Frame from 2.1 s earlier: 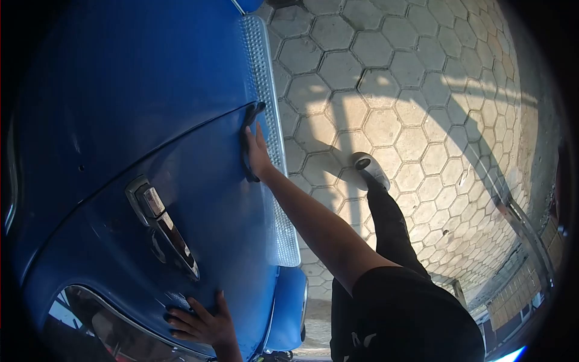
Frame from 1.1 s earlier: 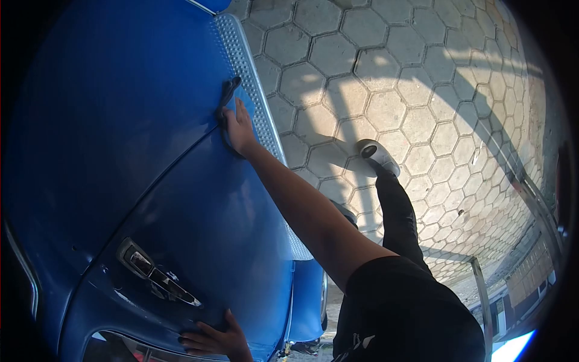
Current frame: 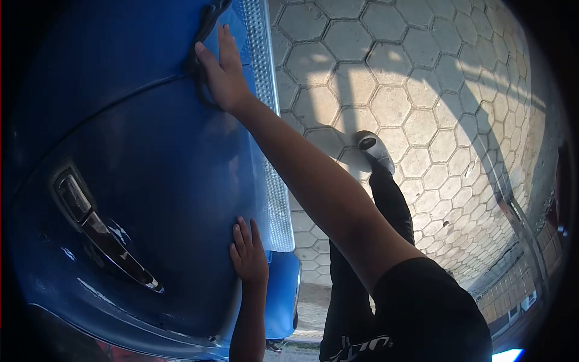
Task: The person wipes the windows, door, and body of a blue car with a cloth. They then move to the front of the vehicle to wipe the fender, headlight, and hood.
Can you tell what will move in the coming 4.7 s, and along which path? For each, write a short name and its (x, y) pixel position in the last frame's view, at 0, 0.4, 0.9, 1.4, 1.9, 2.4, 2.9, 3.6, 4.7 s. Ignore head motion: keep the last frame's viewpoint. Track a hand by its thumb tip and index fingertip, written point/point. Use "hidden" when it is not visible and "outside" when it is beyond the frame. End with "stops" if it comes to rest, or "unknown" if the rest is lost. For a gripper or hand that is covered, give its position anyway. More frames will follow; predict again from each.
blue cloth with dark edges: (215, 41) (263, 188) (250, 209) (242, 235) (220, 284) (230, 299) (248, 279) (266, 274) (250, 344)
left hand: (257, 235)/(249, 219) (279, 242)/(267, 229) (300, 263)/(299, 257) (292, 270)/(294, 265) (269, 283)/(269, 274) (263, 285)/(265, 273) (278, 291)/(282, 281) (272, 298)/(271, 289) (272, 331)/(272, 321)
right hand: (197, 48)/(222, 26) (259, 168)/(262, 170) (244, 224)/(248, 192) (234, 260)/(238, 219) (227, 316)/(217, 304) (230, 322)/(225, 303) (243, 299)/(244, 267) (262, 282)/(265, 263) (251, 350)/(248, 338)

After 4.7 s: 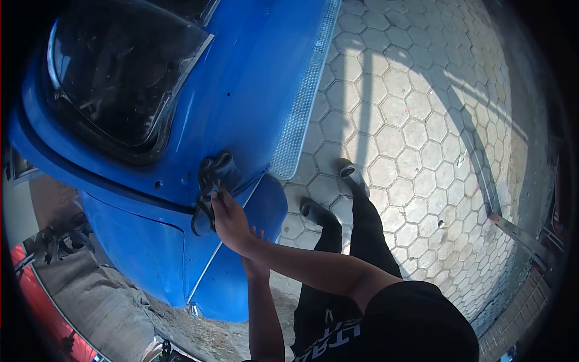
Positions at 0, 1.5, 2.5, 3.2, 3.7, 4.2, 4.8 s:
blue cloth with dark edges: (214, 188) (405, 350) (466, 334) (415, 348) (334, 323) (237, 257) (260, 231)
left hand: (239, 241)/(244, 229) (395, 360)/(391, 344) (462, 340)/(449, 346) (411, 354)/(403, 354) (313, 332)/(305, 326) (229, 266)/(230, 253) (244, 259)/(240, 244)
right hand: (210, 190)/(214, 186) (421, 349)/(417, 335) (481, 324)/(461, 329) (436, 337)/(404, 344) (347, 312)/(320, 312) (238, 276)/(240, 264) (257, 244)/(258, 230)

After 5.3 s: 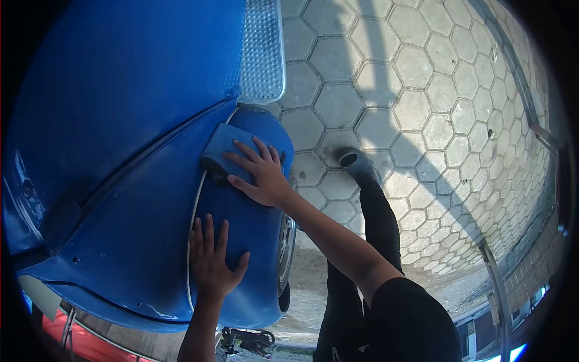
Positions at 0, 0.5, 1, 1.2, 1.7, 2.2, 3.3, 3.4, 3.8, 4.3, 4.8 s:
blue cloth with dark edges: (233, 156) (227, 158) (215, 204) (240, 146) (244, 167) (232, 146) (214, 138) (191, 177) (197, 163) (94, 250) (77, 278)
left hand: (245, 253)/(224, 221) (244, 252)/(223, 221) (239, 257)/(208, 231) (237, 257)/(205, 232) (220, 271)/(198, 251) (229, 280)/(202, 256) (224, 286)/(186, 271) (225, 290)/(186, 278) (229, 311)/(208, 294) (221, 312)/(210, 297) (217, 313)/(206, 303)
right hand: (235, 173)/(233, 149) (232, 191)/(223, 162) (229, 229)/(212, 207) (232, 175)/(229, 153) (236, 201)/(235, 176) (221, 147)/(221, 138) (188, 136)/(204, 120) (171, 200)/(187, 166) (166, 201)/(181, 162) (113, 286)/(87, 267) (102, 297)/(69, 276)

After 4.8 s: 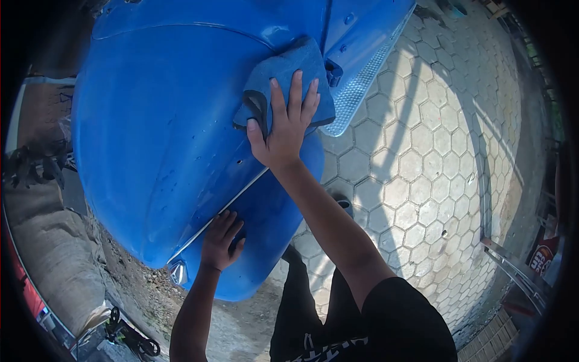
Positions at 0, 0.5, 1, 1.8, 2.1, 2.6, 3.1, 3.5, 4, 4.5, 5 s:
blue cloth with dark edges: (285, 89) (249, 118) (236, 155) (218, 202) (201, 237) (200, 257) (212, 258) (220, 270) (232, 251) (269, 217) (264, 213)
left hand: (242, 238)/(241, 222) (241, 239)/(239, 224) (237, 239)/(239, 224) (191, 274)/(175, 272) (180, 276)/(168, 278) (179, 276)/(167, 277) (181, 276)/(167, 277) (181, 275)/(168, 277) (191, 274)/(171, 274) (242, 248)/(235, 221) (241, 243)/(236, 217)
right hand: (245, 120)/(269, 79) (223, 165)/(214, 140) (221, 183)/(211, 164) (218, 214)/(203, 202) (194, 251)/(198, 228) (200, 271)/(195, 254) (208, 271)/(199, 252) (217, 282)/(204, 259) (217, 257)/(221, 226) (256, 211)/(275, 188) (249, 206)/(267, 184)

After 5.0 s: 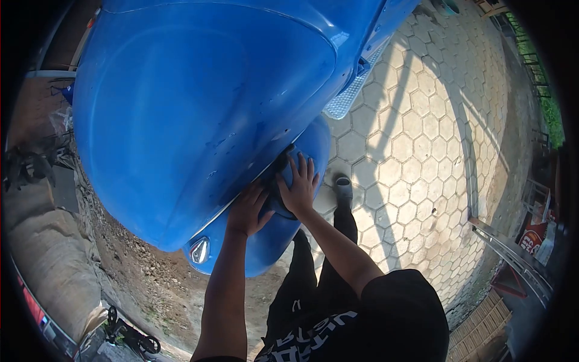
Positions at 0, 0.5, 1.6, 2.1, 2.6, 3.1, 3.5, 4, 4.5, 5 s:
blue cloth with dark edges: (291, 181) (290, 185) (334, 57) (332, 74) (291, 52) (239, 91) (200, 188) (181, 230) (205, 216) (251, 235)
left hand: (271, 210)/(266, 186) (270, 210)/(269, 184) (271, 208)/(269, 184) (272, 209)/(270, 186) (272, 209)/(269, 185) (254, 222)/(249, 210) (206, 259)/(185, 261) (208, 256)/(187, 254) (203, 260)/(187, 256) (218, 286)/(216, 276)
right hand: (278, 176)/(293, 156) (280, 180)/(292, 161) (316, 53)/(337, 29) (320, 73)/(342, 49) (255, 63)/(264, 33) (209, 94)/(223, 67) (186, 197)/(184, 181) (190, 243)/(171, 243) (208, 226)/(191, 217) (244, 246)/(236, 227)

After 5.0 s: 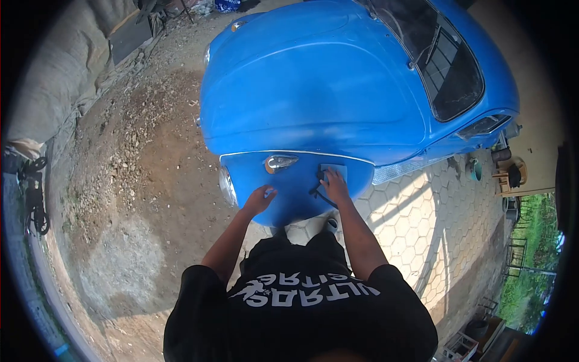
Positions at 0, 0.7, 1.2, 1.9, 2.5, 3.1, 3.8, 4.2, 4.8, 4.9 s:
blue cloth with dark edges: (331, 179) (336, 177) (326, 171) (281, 187) (279, 194) (294, 210) (356, 172) (370, 171) stops
left hand: (276, 192)/(273, 188) (282, 214)/(277, 213) (266, 218)/(265, 219) (228, 203)/(229, 203) (239, 197)/(241, 193) (323, 188)/(329, 184) (336, 180)/(348, 172) stops
right hand: (320, 182)/(324, 169) (327, 178)/(331, 163) (316, 175)/(324, 161) (274, 195)/(277, 177) (268, 203)/(276, 188) (281, 203)/(300, 205) (344, 173)/(354, 167) (368, 165)/(374, 166) (371, 167)/(376, 172) (364, 166)/(372, 167)

